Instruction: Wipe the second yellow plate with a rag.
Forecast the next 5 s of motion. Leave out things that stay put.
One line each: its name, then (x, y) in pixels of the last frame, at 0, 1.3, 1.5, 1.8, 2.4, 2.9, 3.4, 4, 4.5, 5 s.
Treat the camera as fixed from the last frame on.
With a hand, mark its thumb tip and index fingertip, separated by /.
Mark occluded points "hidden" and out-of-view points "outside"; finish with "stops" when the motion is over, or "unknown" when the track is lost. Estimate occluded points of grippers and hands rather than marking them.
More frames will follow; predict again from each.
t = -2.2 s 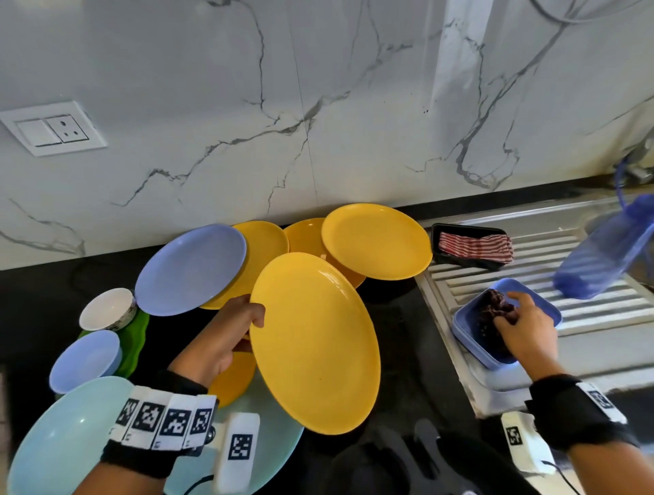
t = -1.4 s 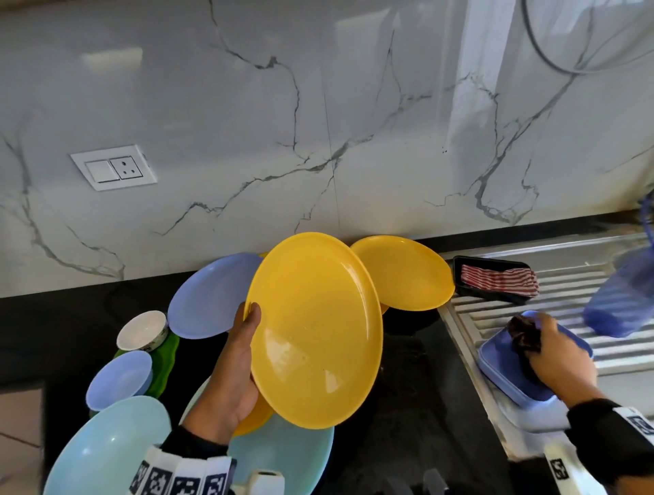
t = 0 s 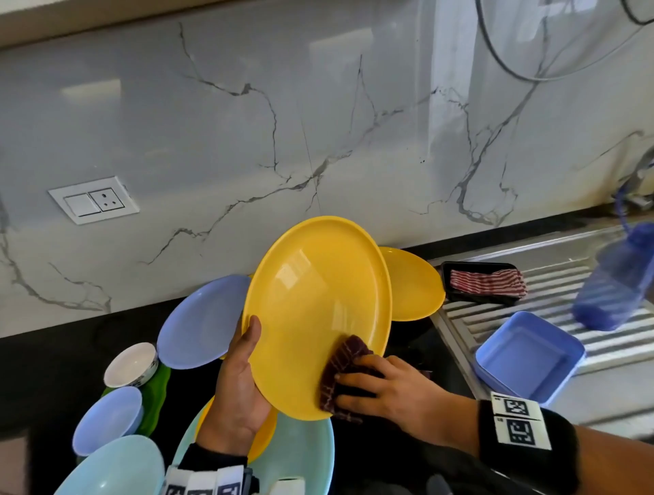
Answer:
large yellow plate: (317, 317) (337, 319) (347, 342) (341, 357) (323, 337) (303, 329) (319, 327) (308, 327) (302, 310) (317, 317)
maroon checked rag: (344, 376) (313, 371) (305, 338) (298, 295) (357, 261) (379, 320) (338, 259) (319, 322) (360, 368) (294, 264)
left hand: (260, 317)/(275, 298) (273, 332)/(338, 328) (262, 344)/(326, 311) (280, 331)/(284, 288) (267, 358)/(272, 303) (234, 335)/(254, 305) (240, 342)/(266, 301) (236, 328)/(270, 323) (224, 323)/(250, 298) (248, 324)/(264, 296)
right hand: (371, 414)/(335, 401) (318, 411)/(287, 373) (297, 371)/(277, 336) (282, 310)/(273, 265) (350, 247)/(366, 224) (367, 306)/(387, 268) (331, 262)/(336, 237) (346, 375)/(303, 329) (366, 386)/(345, 383) (306, 267)/(283, 268)

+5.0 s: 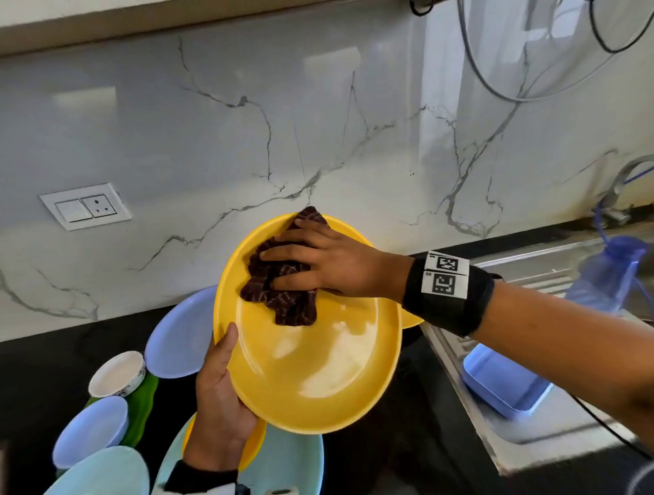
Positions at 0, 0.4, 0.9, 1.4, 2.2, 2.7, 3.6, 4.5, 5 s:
large yellow plate: (308, 324) (289, 319) (283, 317) (297, 327) (298, 328) (286, 319) (325, 351) (329, 336) (300, 329)
maroon checked rag: (286, 272) (328, 275) (305, 410) (338, 298) (349, 390) (365, 287) (325, 282) (284, 381) (365, 317)
left hand: (240, 328)/(256, 302) (218, 333)/(238, 308) (210, 330)/(230, 311) (222, 339)/(243, 313) (218, 340)/(232, 317) (211, 345)/(226, 317) (273, 370)/(259, 319) (254, 347)/(276, 312) (221, 342)/(240, 312)
right hand: (298, 274)/(275, 275) (361, 306)/(330, 268) (338, 433)/(306, 394) (347, 291)/(341, 257) (382, 421)/(343, 406) (395, 332)/(369, 313) (314, 274)/(314, 248) (274, 390)/(264, 382) (352, 301)/(359, 271)

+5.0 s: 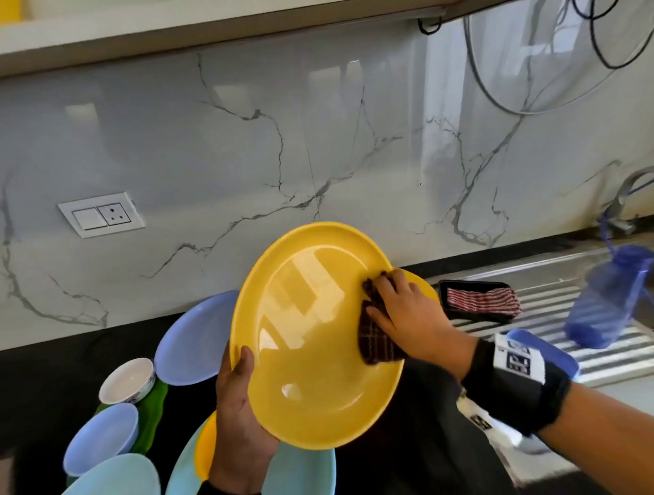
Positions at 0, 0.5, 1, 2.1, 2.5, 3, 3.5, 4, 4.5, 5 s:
large yellow plate: (318, 335) (352, 340) (352, 360) (327, 289) (340, 307) (349, 313) (328, 318) (310, 326) (309, 326) (304, 334)
maroon checked rag: (378, 325) (312, 407) (350, 289) (402, 391) (442, 380) (477, 262) (360, 251) (291, 296) (290, 315) (330, 276)
left hand: (245, 345)/(257, 318) (283, 353)/(308, 329) (289, 359)/(291, 332) (269, 301)/(244, 278) (328, 388)/(320, 355) (316, 291)/(321, 296) (276, 308)/(279, 333) (268, 314)/(289, 335) (268, 318)/(269, 349) (262, 328)/(266, 348)
right hand: (365, 308)/(371, 278) (308, 412)/(292, 398) (338, 268)/(338, 236) (382, 353)/(383, 355) (418, 332)/(417, 343) (489, 232)/(485, 239) (354, 233)/(367, 208) (270, 301)/(270, 273) (283, 314)/(286, 305) (322, 238)/(315, 228)

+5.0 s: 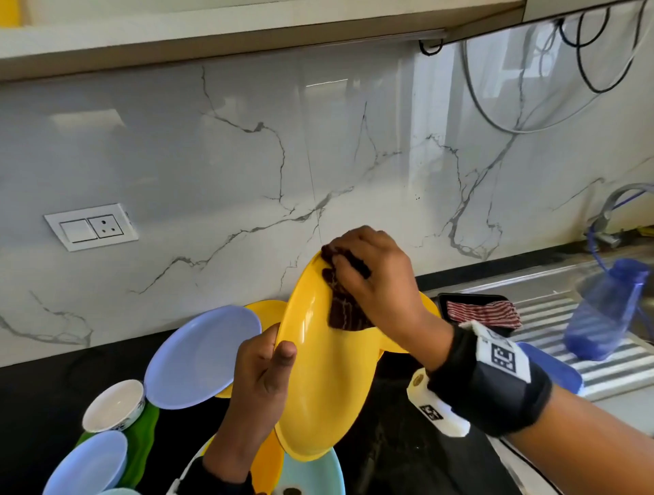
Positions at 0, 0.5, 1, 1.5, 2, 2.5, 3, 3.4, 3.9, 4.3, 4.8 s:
large yellow plate: (328, 354) (321, 347) (336, 329) (364, 275) (305, 317) (334, 347) (320, 330) (317, 330) (300, 333) (318, 323) (308, 325)
maroon checked rag: (346, 292) (322, 319) (381, 297) (349, 374) (372, 327) (298, 312) (301, 378) (342, 397) (367, 326) (297, 358) (342, 301)
left hand: (288, 349)/(283, 369) (280, 342)/(282, 358) (338, 344)/(330, 391) (358, 318)/(340, 355) (259, 309)/(278, 315) (258, 315)/(296, 298) (260, 318)/(310, 329) (243, 315)/(283, 315) (227, 315)/(258, 312) (240, 309)/(275, 309) (242, 314)/(276, 311)
right hand: (339, 253)/(330, 243) (301, 300)/(291, 297) (375, 262)/(364, 277) (313, 313)/(307, 328) (343, 284)/(332, 325) (278, 287)/(288, 280) (292, 414)/(270, 389) (335, 416)/(319, 422) (373, 348)/(354, 331) (288, 382)/(268, 365) (332, 312)/(334, 277)

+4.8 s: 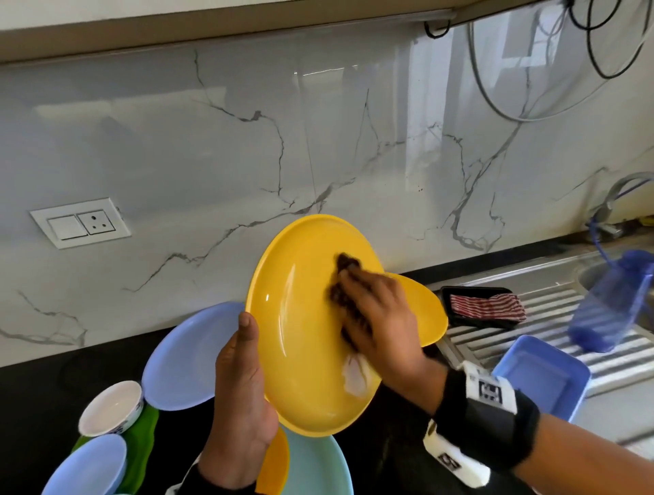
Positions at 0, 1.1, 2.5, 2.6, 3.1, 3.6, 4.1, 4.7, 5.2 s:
large yellow plate: (317, 326) (364, 262) (303, 345) (306, 342) (307, 331) (316, 334) (326, 342) (300, 326) (321, 336)
maroon checked rag: (349, 298) (354, 352) (383, 304) (344, 326) (339, 382) (293, 336) (342, 274) (366, 366) (267, 379)
left hand: (247, 315)/(282, 311) (357, 303)/(351, 347) (230, 395)/(247, 351) (246, 410)/(264, 344) (248, 357)/(279, 323) (275, 351)/(290, 312) (276, 390)/(291, 325) (238, 332)/(265, 323) (239, 344)/(283, 334)
right hand: (340, 310)/(340, 274) (371, 293)/(321, 323) (366, 299)/(398, 261) (330, 342)/(331, 309) (353, 425)/(327, 364) (300, 346)/(275, 326) (329, 289)/(342, 248) (362, 395)/(345, 372) (294, 415)/(252, 357)

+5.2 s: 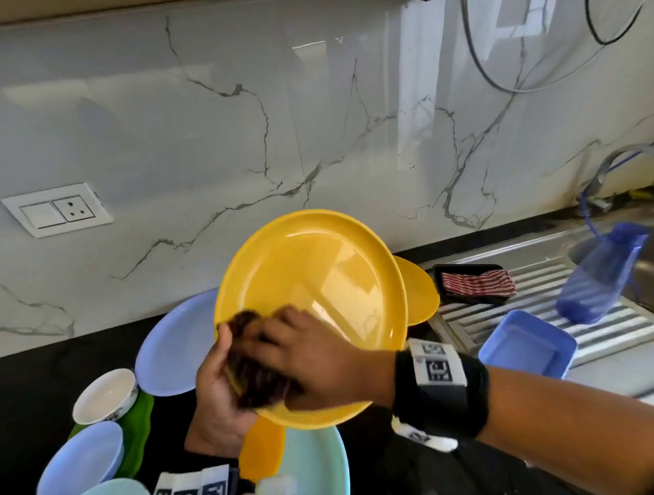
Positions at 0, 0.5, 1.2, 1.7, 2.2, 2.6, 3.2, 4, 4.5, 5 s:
large yellow plate: (312, 318) (299, 313) (309, 316) (309, 316) (292, 309) (303, 301) (346, 329) (346, 326) (368, 284) (349, 259)
maroon checked rag: (257, 362) (348, 262) (336, 233) (326, 260) (353, 302) (268, 365) (436, 278) (307, 338) (407, 278) (391, 310)
left hand: (228, 329)/(273, 317) (214, 342)/(255, 311) (269, 345)/(259, 305) (255, 328)/(271, 291) (223, 333)/(256, 294) (239, 310)/(287, 303) (234, 316)/(253, 303) (258, 303)/(317, 319) (345, 313)/(315, 358) (366, 302)/(356, 294)
right hand: (286, 397)/(241, 341) (345, 296)/(341, 245) (324, 238)/(332, 200) (322, 286)/(327, 238) (346, 314)/(344, 276) (269, 423)/(249, 343) (408, 295)/(384, 270) (298, 355)/(284, 317) (410, 239)/(397, 251) (407, 236)/(337, 285)

